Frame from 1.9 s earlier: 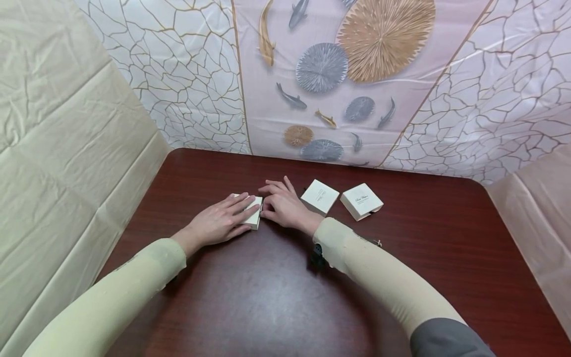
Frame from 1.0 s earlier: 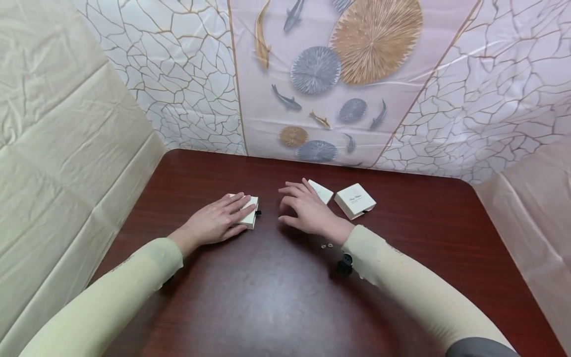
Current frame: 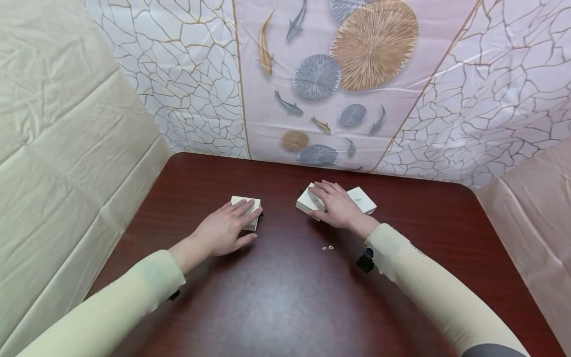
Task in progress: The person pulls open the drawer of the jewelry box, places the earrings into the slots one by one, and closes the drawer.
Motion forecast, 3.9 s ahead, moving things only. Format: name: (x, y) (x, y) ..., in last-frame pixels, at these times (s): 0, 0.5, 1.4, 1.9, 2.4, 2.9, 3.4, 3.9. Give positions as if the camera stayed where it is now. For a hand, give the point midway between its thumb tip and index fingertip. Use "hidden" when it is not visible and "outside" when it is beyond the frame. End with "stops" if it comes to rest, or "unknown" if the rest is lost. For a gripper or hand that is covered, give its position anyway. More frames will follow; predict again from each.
white jewelry box with sliding drawer: (312, 201) (312, 201) (304, 215) (303, 218) stops
left hand: (264, 223) (264, 233) (269, 249) (269, 257) stops
right hand: (315, 199) (314, 199) (305, 217) (306, 221) (301, 217) (298, 220) (299, 226) (305, 227)

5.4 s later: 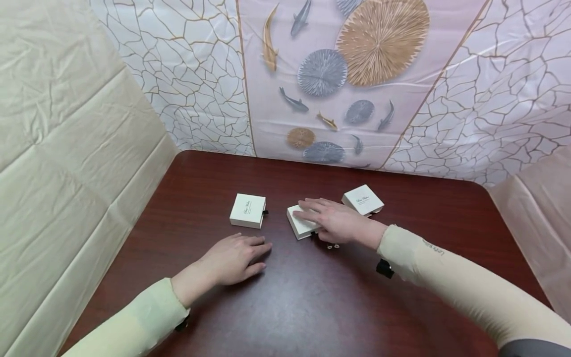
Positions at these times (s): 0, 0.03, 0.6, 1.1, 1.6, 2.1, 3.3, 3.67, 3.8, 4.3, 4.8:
left hand: (273, 254) (273, 254) (277, 253) (280, 253) (278, 254) (280, 254) (313, 222) (320, 221) stops
right hand: (312, 221) (312, 220) (300, 222) (307, 224) (310, 229) (311, 227) (335, 215) (341, 218) (341, 219) (335, 219) (331, 219)

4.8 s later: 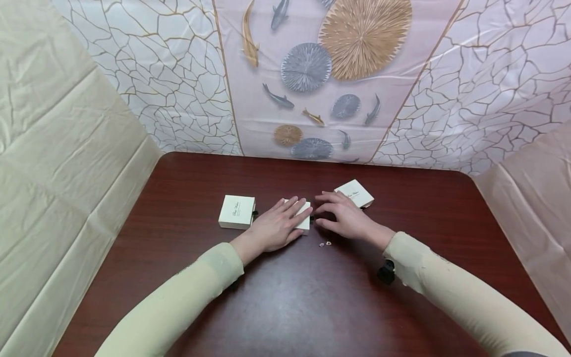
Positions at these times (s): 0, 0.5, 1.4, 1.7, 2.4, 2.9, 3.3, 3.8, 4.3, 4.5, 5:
right hand: (322, 216) (320, 218) (325, 219) (330, 220) (339, 220) (340, 220) (343, 227) (336, 243) (332, 244) (329, 243) (330, 249)

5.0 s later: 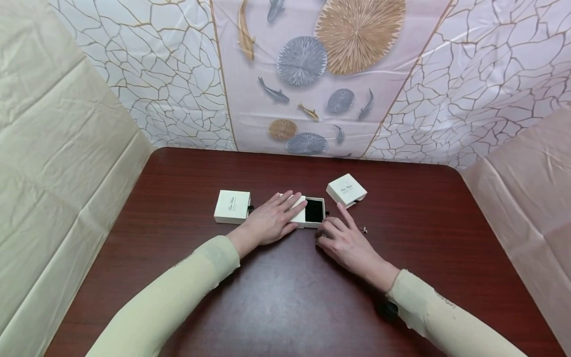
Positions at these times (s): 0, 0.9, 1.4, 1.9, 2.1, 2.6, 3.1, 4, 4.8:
small stud earring: (317, 240) (322, 222) (318, 206) (315, 206) stops
right hand: (326, 241) (329, 225) (325, 206) stops

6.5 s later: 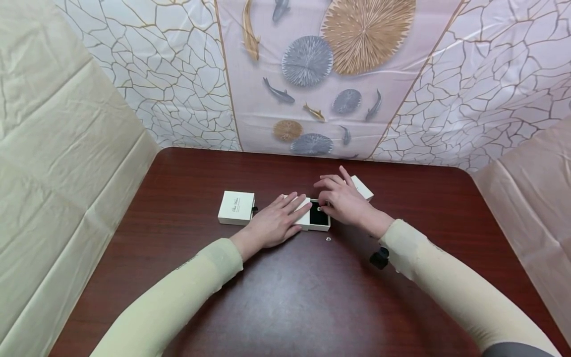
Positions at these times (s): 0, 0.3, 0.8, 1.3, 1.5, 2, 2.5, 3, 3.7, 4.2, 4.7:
small stud earring: (328, 239) (328, 239) (328, 239) (328, 239) (328, 239) (328, 238) (330, 241) (335, 235) (326, 215) (321, 216) (320, 217)
right hand: (329, 207) (336, 212) (344, 230) (339, 239) (337, 239) (334, 239) (337, 242) (343, 235) (334, 214) (328, 215) (327, 216)

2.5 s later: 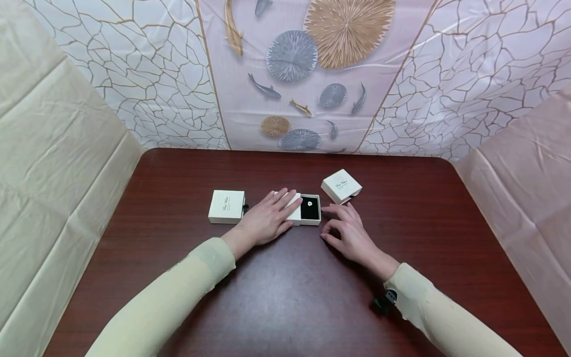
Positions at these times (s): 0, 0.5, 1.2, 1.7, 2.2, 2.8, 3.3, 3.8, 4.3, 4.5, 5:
small stud earring: (322, 234) (326, 228) (317, 209) (312, 211) stops
right hand: (329, 235) (334, 228) (325, 208) (319, 209) stops

